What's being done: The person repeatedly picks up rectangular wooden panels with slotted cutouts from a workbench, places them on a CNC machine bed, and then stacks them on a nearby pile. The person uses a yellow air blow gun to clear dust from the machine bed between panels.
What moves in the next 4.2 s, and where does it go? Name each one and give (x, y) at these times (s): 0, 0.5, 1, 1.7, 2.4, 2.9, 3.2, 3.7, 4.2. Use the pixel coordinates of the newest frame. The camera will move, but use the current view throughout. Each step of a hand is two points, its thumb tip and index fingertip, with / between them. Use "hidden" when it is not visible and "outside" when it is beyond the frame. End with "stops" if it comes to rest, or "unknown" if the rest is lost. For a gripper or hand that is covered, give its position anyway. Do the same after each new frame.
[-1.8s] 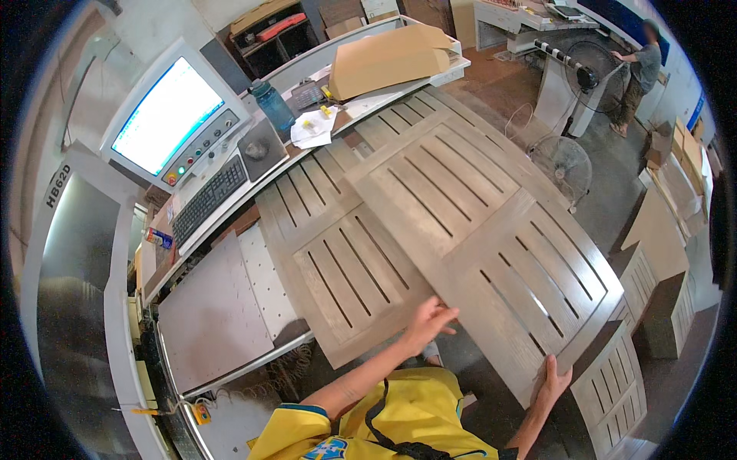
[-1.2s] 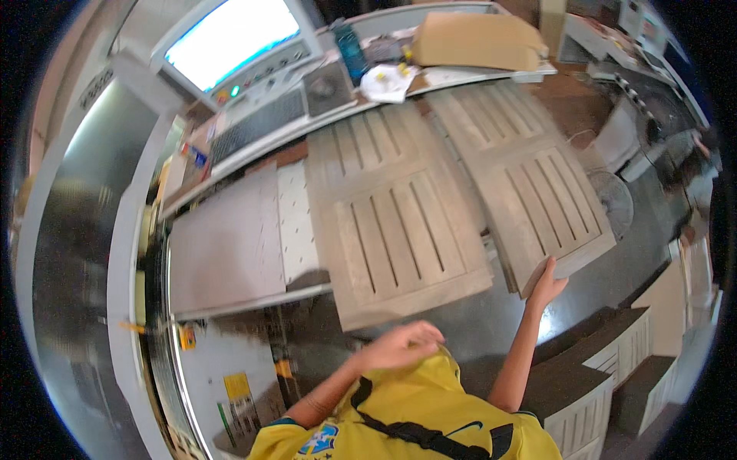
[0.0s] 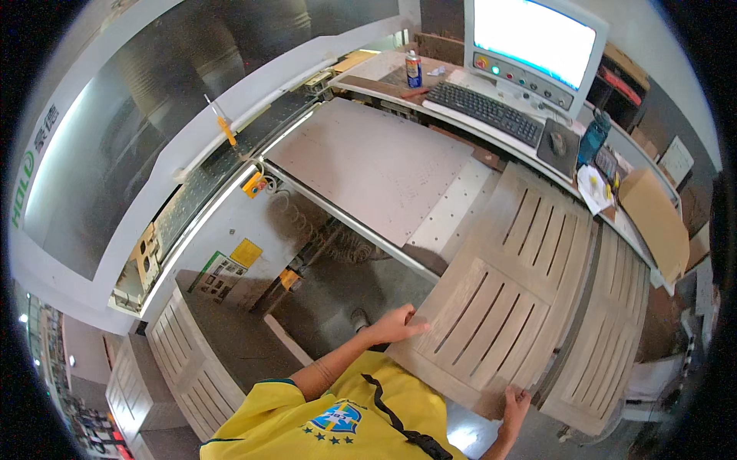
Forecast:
slotted wooden panel: (516, 282) (464, 248) (320, 188) (352, 153) (347, 120) (314, 108) (306, 106) (318, 93) (339, 106)
pinkish-grey backing board: (368, 167) (368, 167) (368, 167) (368, 167) (349, 207) (328, 186) (319, 181) (325, 179) (313, 186)
left hand: (428, 331)/(413, 319) (390, 298)/(380, 282) (293, 270)/(297, 276) (359, 240)/(369, 244) (351, 194)/(323, 177) (318, 175)/(291, 163) (315, 168)/(292, 158) (327, 168)/(303, 155) (308, 172)/(290, 154)
right hand: (509, 388)/(521, 389) (490, 354)/(509, 355) (407, 273)/(420, 266) (439, 233)/(451, 234) (430, 216)/(450, 204) (383, 190)/(402, 174) (377, 184)/(393, 170) (364, 207)/(387, 177) (347, 199)/(372, 172)

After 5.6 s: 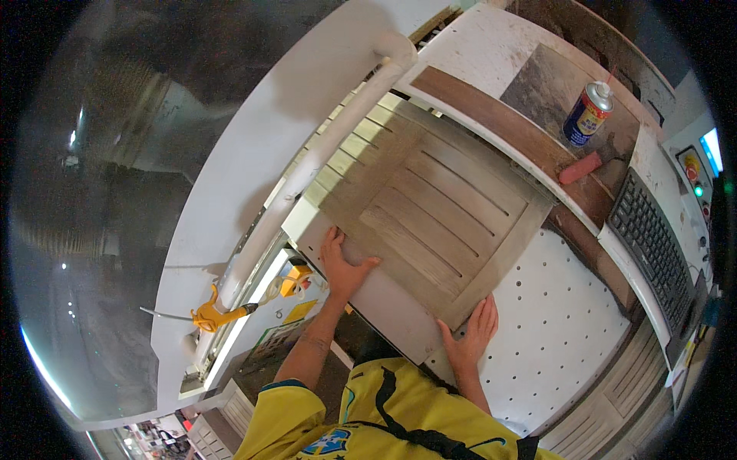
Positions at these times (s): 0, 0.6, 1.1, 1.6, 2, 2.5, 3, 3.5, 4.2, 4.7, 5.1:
slotted wooden panel: (409, 195) (414, 197) (408, 215) (388, 201) stops
yellow air blow gun: (212, 315) (212, 315) (212, 315) (212, 315) (212, 315) (212, 315) (212, 315) (210, 308) (288, 331) (332, 349) (375, 362)
pinkish-grey backing board: (382, 293) (380, 299) (350, 283) stops
left hand: (375, 259)/(342, 233) (378, 244)/(351, 227) (406, 324)/(413, 311) outside outside outside (235, 342)/(191, 329) (216, 305)/(219, 284) (294, 330)/(292, 325) (343, 347)/(345, 334) (387, 362)/(388, 341)
right hand: (441, 322)/(484, 299) (450, 314)/(491, 292) (468, 312)/(476, 304) (437, 340)/(430, 338) (440, 338)/(433, 335) (438, 341)/(433, 338) (427, 346)/(422, 344) (427, 344)/(424, 340) (424, 342)/(421, 339) (423, 339)/(423, 332) (381, 382)/(392, 349)

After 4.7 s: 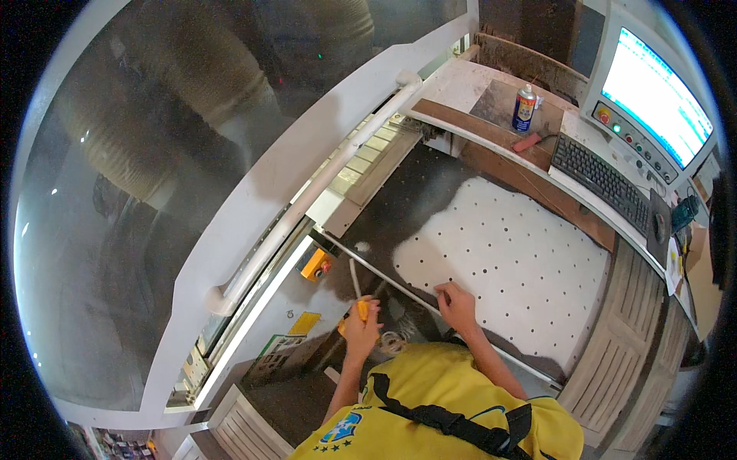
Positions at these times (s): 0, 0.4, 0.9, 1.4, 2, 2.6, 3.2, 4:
yellow air blow gun: (360, 310) (405, 308) (442, 297) (439, 301) (432, 309) (416, 318) (414, 322) (407, 330)
left hand: (372, 304)/(370, 298) (417, 303)/(413, 291) (423, 341)/(424, 323) outside (404, 314)/(410, 314) (389, 310)/(402, 315) (385, 307)/(400, 315) (353, 304)/(369, 307)
right hand: (440, 295)/(439, 289) (413, 330)/(418, 295) (438, 303)/(431, 301) (433, 309)/(428, 303) (433, 315)/(431, 319) (414, 329)/(422, 324) (413, 331)/(419, 326) (408, 341)/(414, 330)

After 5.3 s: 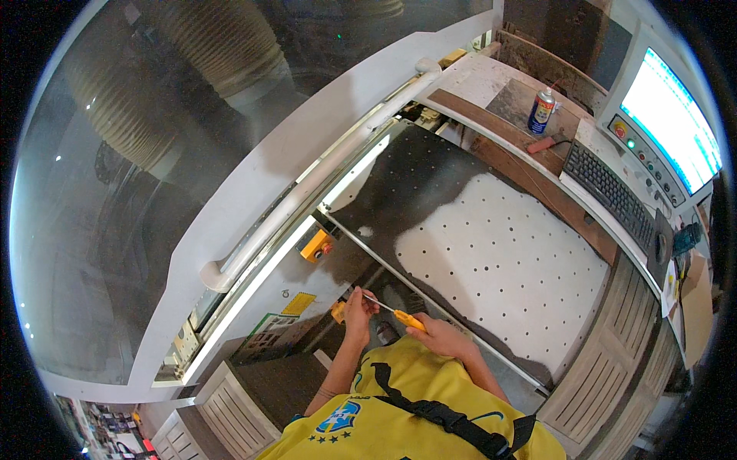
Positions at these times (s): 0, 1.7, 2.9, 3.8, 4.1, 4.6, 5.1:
yellow air blow gun: (408, 320) (406, 319) (408, 310) (409, 306) (399, 295) (354, 282) (220, 280)
left hand: (355, 287)/(369, 295) (353, 286)/(367, 293) (354, 276)/(371, 285) (366, 283)/(387, 292) (412, 300)/(411, 292) (360, 289)/(353, 290) (229, 277)/(219, 265)
right hand: (407, 330)/(413, 321) (405, 328)/(413, 320) (408, 322)/(413, 312) (406, 318)/(410, 306) (404, 312)/(406, 288) (442, 302)/(441, 288) (493, 289)/(504, 267)

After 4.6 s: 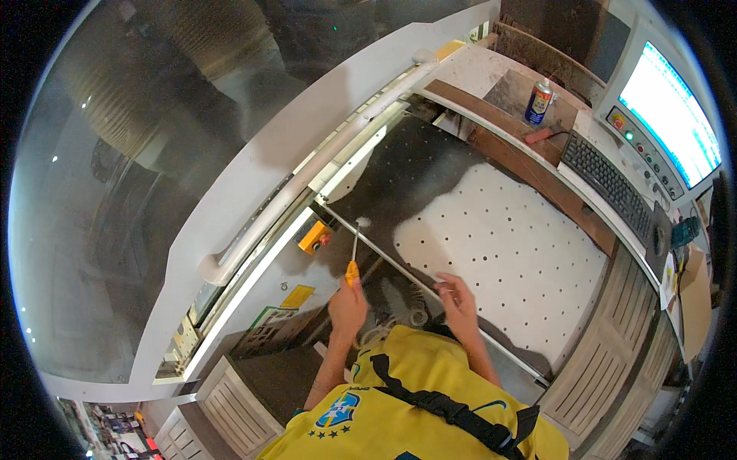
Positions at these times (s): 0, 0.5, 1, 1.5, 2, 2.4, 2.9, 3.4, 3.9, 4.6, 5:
slotted wooden panel: hidden (470, 197) (465, 203) (462, 255) (467, 252) (544, 346) (586, 442) (630, 404) (645, 385) stops
slotted wooden panel: (610, 339) (610, 339) (610, 339) (610, 339) (610, 339) (610, 339) (610, 339) (610, 339) (610, 339) (589, 356) (583, 366)
yellow air blow gun: (352, 274) (218, 273) (224, 271) stops
left hand: (358, 280)/(351, 281) (227, 270)/(217, 258) (304, 236)/(277, 225) (382, 246)/(362, 236) (388, 233)/(384, 241) (486, 334)/(484, 327) (574, 414)/(573, 405) (582, 440)/(579, 436) (551, 376)/(548, 361) (528, 379)/(520, 358) (518, 391)/(510, 368)
right hand: (440, 292)/(439, 278) (492, 280)/(503, 257) (489, 288)/(496, 268) (491, 366)/(520, 368) (503, 362)/(513, 367) (536, 451)/(545, 455) outside (580, 459)/outside (581, 452)/(587, 457) (553, 432)/(557, 434) (545, 438)/(554, 434)

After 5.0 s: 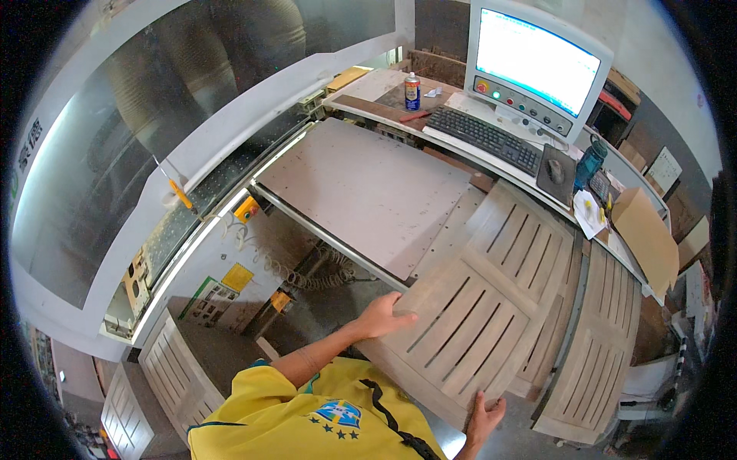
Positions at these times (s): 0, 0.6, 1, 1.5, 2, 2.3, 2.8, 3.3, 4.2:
slotted wooden panel: (489, 293) (330, 229) (318, 208) (369, 203) (359, 188) (352, 181) (315, 168) (310, 161) (335, 147)
pinkish-grey backing board: (363, 190) (363, 190) (363, 190) (363, 190) (363, 190) (366, 125) (338, 118) (332, 114) (313, 182)
left hand: (413, 318)/(404, 299) (274, 272)/(274, 275) (276, 265)/(282, 273) (337, 242)/(338, 219) (340, 218)/(334, 201) (332, 217)/(325, 201) (296, 203)/(271, 195) (293, 199)/(271, 183) (296, 192)/(278, 168)
right hand: (479, 393)/(493, 391) (367, 324)/(382, 320) (417, 294)/(404, 289) (453, 284)/(471, 289) (448, 261)/(468, 257) (428, 261)/(454, 253) (367, 245)/(393, 219) (357, 232)/(375, 209) (337, 239)/(370, 210)

